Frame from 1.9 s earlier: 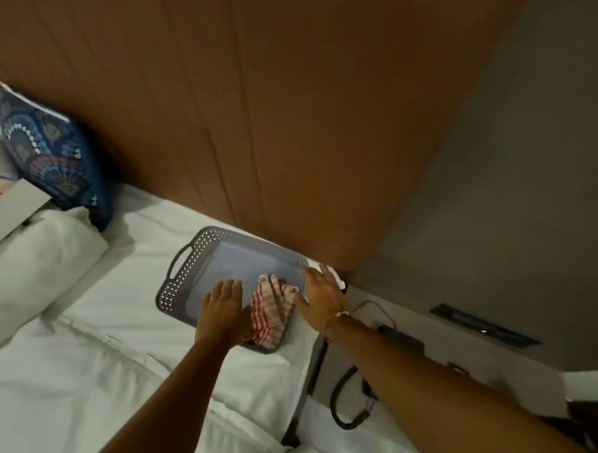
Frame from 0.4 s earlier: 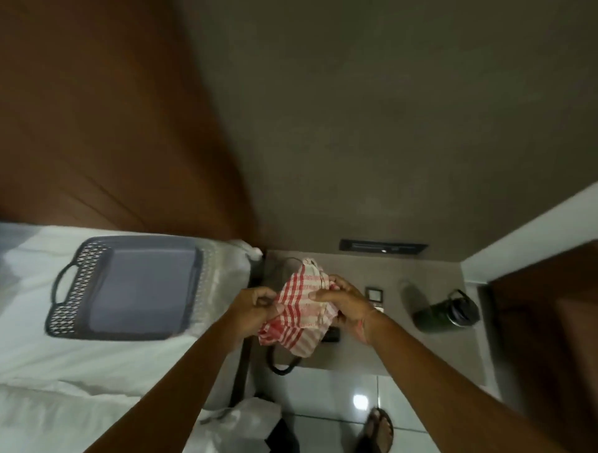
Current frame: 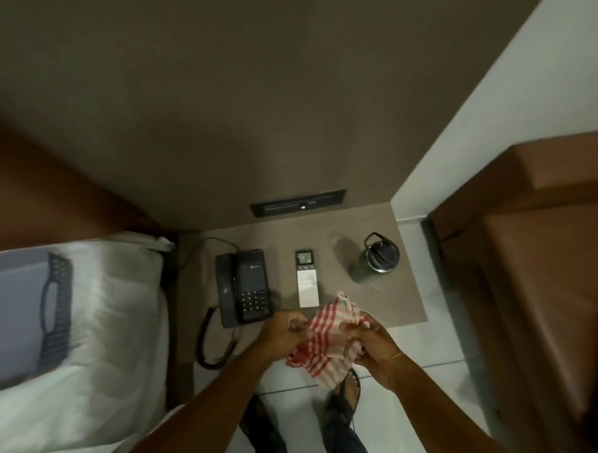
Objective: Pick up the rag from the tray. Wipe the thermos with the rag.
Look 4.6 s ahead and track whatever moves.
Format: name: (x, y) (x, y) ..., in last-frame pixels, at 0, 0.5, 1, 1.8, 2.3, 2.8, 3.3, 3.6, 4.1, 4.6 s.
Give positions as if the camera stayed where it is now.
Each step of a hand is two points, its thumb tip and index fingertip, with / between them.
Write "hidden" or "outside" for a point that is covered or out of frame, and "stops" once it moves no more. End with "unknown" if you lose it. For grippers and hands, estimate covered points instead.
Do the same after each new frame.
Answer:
red and white checkered rag: (330, 340) (385, 334) (421, 344) outside hidden (523, 423) outside (468, 399) outside outside
green thermos with black lid: (374, 260) (374, 260) (375, 264) (456, 315) (496, 301) (469, 272) (485, 292) (439, 229) (465, 262) (392, 227)
left hand: (310, 337)/(312, 332) (390, 287)/(369, 229) (395, 256)/(378, 234) outside/(508, 174) outside/(586, 149) outside/(543, 109) unknown
right hand: (343, 322)/(343, 313) (403, 329)/(403, 321) (438, 337)/(443, 330) unknown

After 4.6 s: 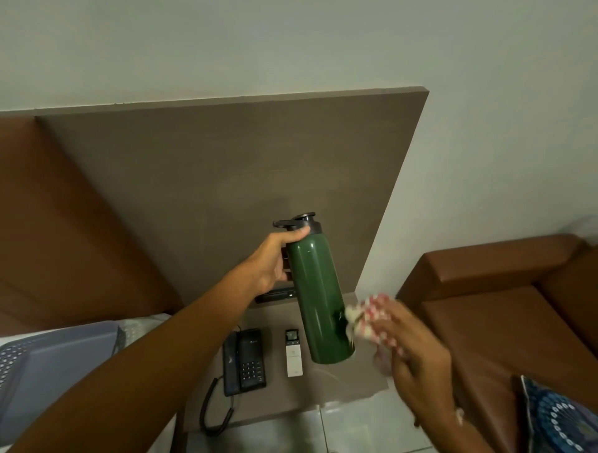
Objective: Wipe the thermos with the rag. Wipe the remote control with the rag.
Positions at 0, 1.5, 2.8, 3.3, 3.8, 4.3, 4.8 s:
red and white checkered rag: (372, 322) (375, 363) (357, 384) (346, 328) (283, 286) (289, 274) (305, 291)
green thermos with black lid: (318, 291) (331, 321) (329, 328) stops
white remote control: (293, 353) (293, 353) (291, 349) (284, 332) (280, 342) (281, 339) (276, 331)
left hand: (312, 232)/(317, 243) (343, 326)/(332, 305) (301, 351)/(289, 348) (275, 319)/(294, 324) (271, 318)/(294, 324) (269, 314)/(300, 322) (266, 316)/(294, 319)
right hand: (384, 334)/(370, 311) (385, 353)/(386, 348) (364, 373)/(367, 367) (354, 323)/(353, 306) (286, 334)/(273, 299) (304, 316)/(282, 284) (329, 323)/(304, 293)

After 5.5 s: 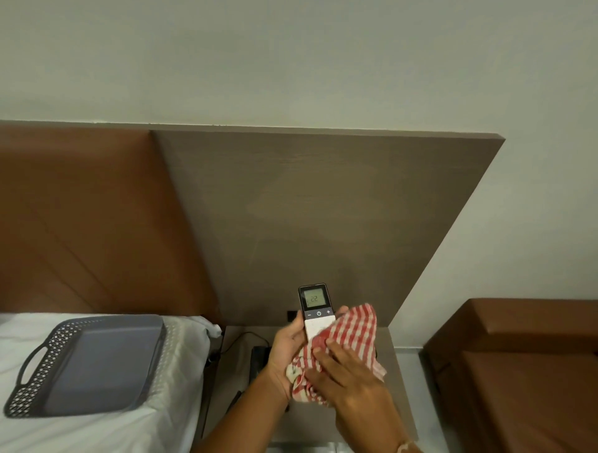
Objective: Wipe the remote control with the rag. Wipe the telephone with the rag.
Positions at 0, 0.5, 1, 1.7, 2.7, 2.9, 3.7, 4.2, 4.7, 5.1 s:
red and white checkered rag: (341, 346) (333, 313) (322, 391) (334, 412) (374, 409) (376, 409) (361, 407) (304, 393) (269, 352) (268, 362)
white remote control: (320, 329) (337, 343) (325, 335) (327, 335) (321, 378) (321, 377) (321, 374) (294, 366) stops
left hand: (309, 311)/(343, 320) (324, 318)/(350, 324) (307, 312)/(330, 314) (309, 316)/(330, 318) (314, 370)/(320, 373) (314, 368)/(318, 370) (310, 368)/(311, 363) (246, 380)/(232, 360) (250, 384)/(237, 359) (249, 384)/(237, 359)
right hand: (320, 432)/(307, 391) (341, 340)/(334, 308) (340, 409)/(321, 372) (344, 418)/(325, 381) (377, 405)/(383, 392) (379, 405)/(383, 393) (365, 401)/(371, 390) (306, 385)/(307, 376) (275, 362)/(274, 348) (265, 376)/(250, 360)

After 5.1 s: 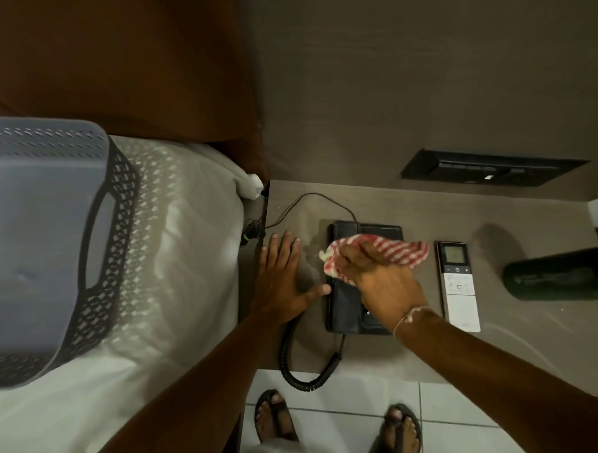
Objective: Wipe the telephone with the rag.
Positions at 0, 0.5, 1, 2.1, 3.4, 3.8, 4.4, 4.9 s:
red and white checkered rag: (372, 253) (364, 279) (386, 327) (369, 236) (391, 340) (400, 234) (406, 338) (218, 342)
left hand: (329, 286)/(297, 238) (329, 287)/(297, 238) (330, 286)/(297, 236) (328, 286)/(297, 238) (329, 286)/(296, 238) (328, 286)/(295, 238) (321, 282)/(285, 242) (184, 359)/(207, 335)
right hand: (366, 279)/(334, 246) (402, 321)/(365, 278) (385, 397)/(351, 360) (355, 258)/(327, 231) (386, 409)/(354, 368) (383, 261)/(369, 221) (377, 371)/(377, 320) (230, 299)/(195, 254)

